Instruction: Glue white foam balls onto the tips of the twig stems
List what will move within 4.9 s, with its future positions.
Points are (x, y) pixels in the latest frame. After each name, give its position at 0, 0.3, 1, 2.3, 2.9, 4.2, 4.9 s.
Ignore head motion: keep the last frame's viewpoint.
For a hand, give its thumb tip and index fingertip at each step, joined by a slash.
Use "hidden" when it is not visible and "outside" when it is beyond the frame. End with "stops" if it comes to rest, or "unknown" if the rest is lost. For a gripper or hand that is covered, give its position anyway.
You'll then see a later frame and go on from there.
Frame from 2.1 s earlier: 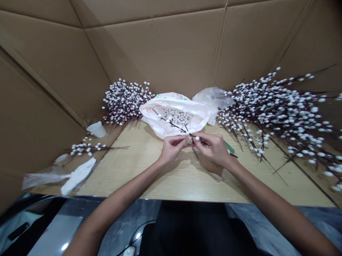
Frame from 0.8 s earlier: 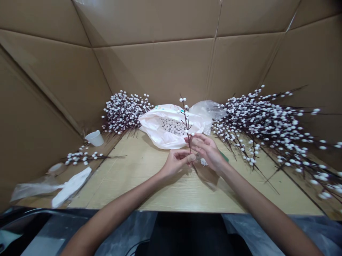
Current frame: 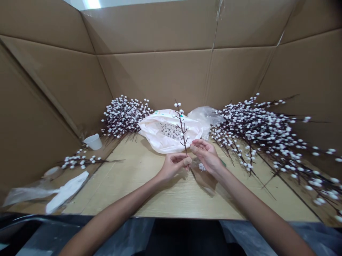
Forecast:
right hand: (191, 148)/(195, 143) (190, 149)/(193, 144) (190, 149)/(193, 145) (186, 153)/(186, 155) (185, 154)/(186, 154) (224, 154)/(222, 154) (227, 170)/(227, 171)

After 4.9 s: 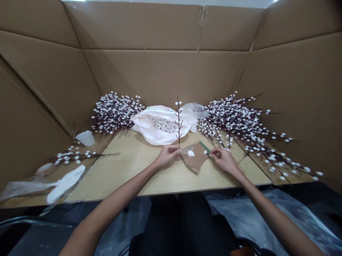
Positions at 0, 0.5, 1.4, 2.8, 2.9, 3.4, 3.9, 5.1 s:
short dark glue stick: (209, 154) (209, 149) (194, 147) (193, 149) (193, 149) (193, 151) (194, 148) (195, 145)
right hand: (210, 155)/(210, 156) (210, 149)/(210, 149) (199, 148)/(194, 149) (197, 149)/(194, 150) (197, 149)/(194, 150) (195, 151)/(193, 153) (195, 148)/(194, 150) (196, 145)/(197, 146)

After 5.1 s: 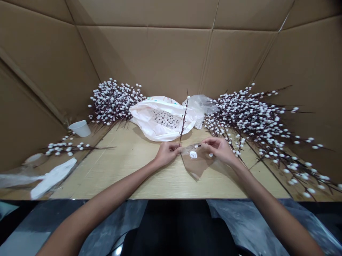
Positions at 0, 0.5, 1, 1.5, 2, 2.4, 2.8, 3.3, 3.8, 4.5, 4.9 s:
short dark glue stick: (200, 146) (199, 153) (198, 153) (198, 153) (206, 143) (206, 141) (207, 138) (199, 107) (203, 111) (197, 118) (196, 118)
right hand: (201, 145)/(201, 146) (202, 151)/(197, 153) (200, 152)/(197, 155) (199, 149)/(199, 156) (206, 140)/(206, 145) (207, 142)/(207, 140) (208, 139)/(208, 136) (201, 109)/(201, 107) (204, 112)/(206, 112) (200, 121)/(199, 121) (200, 120)/(199, 121)

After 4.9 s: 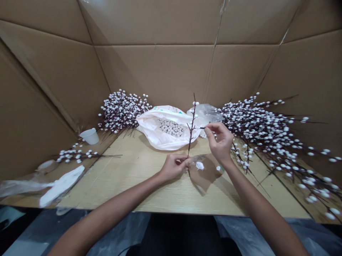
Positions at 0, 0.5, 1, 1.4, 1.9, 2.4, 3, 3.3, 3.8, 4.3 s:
short dark glue stick: (203, 127) (206, 126) (205, 126) (206, 125) (210, 123) (208, 123) (208, 122) (208, 122) (213, 123) (223, 164)
right hand: (206, 130)/(206, 130) (210, 128)/(209, 128) (208, 127)/(208, 127) (209, 126)/(209, 127) (213, 124)/(213, 125) (211, 125)/(212, 124) (210, 124)/(210, 123) (210, 124)/(210, 123) (216, 125)/(216, 125) (225, 163)/(224, 163)

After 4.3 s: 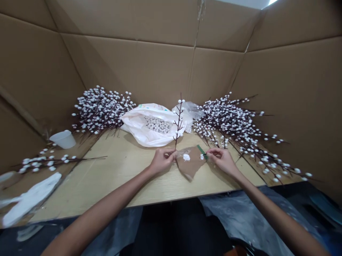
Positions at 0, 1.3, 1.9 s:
brown twig stem with white balls: (177, 129) (171, 127) (168, 126)
right hand: (207, 153)/(206, 154) (168, 119)/(169, 124) (162, 121)/(166, 125)

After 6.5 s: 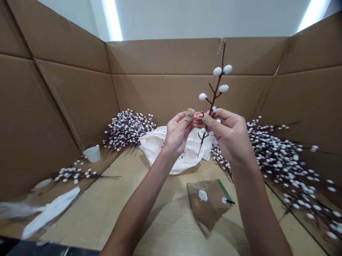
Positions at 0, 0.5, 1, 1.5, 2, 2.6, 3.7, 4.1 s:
brown twig stem with white balls: (212, 105) (217, 106) (224, 100) (222, 98) (218, 99) stops
left hand: (194, 110)/(193, 114) (195, 115)/(197, 108) (195, 111)/(193, 105) (200, 111)/(196, 107) (199, 109)/(196, 107) (202, 112)/(196, 108) (203, 115)/(194, 108) (204, 115)/(194, 108)
right hand: (202, 116)/(204, 118) (207, 116)/(209, 116) (209, 114)/(212, 114) (209, 113)/(211, 117) (207, 114)/(210, 118) (208, 115)/(209, 119) (207, 115)/(207, 114) (207, 115)/(208, 116)

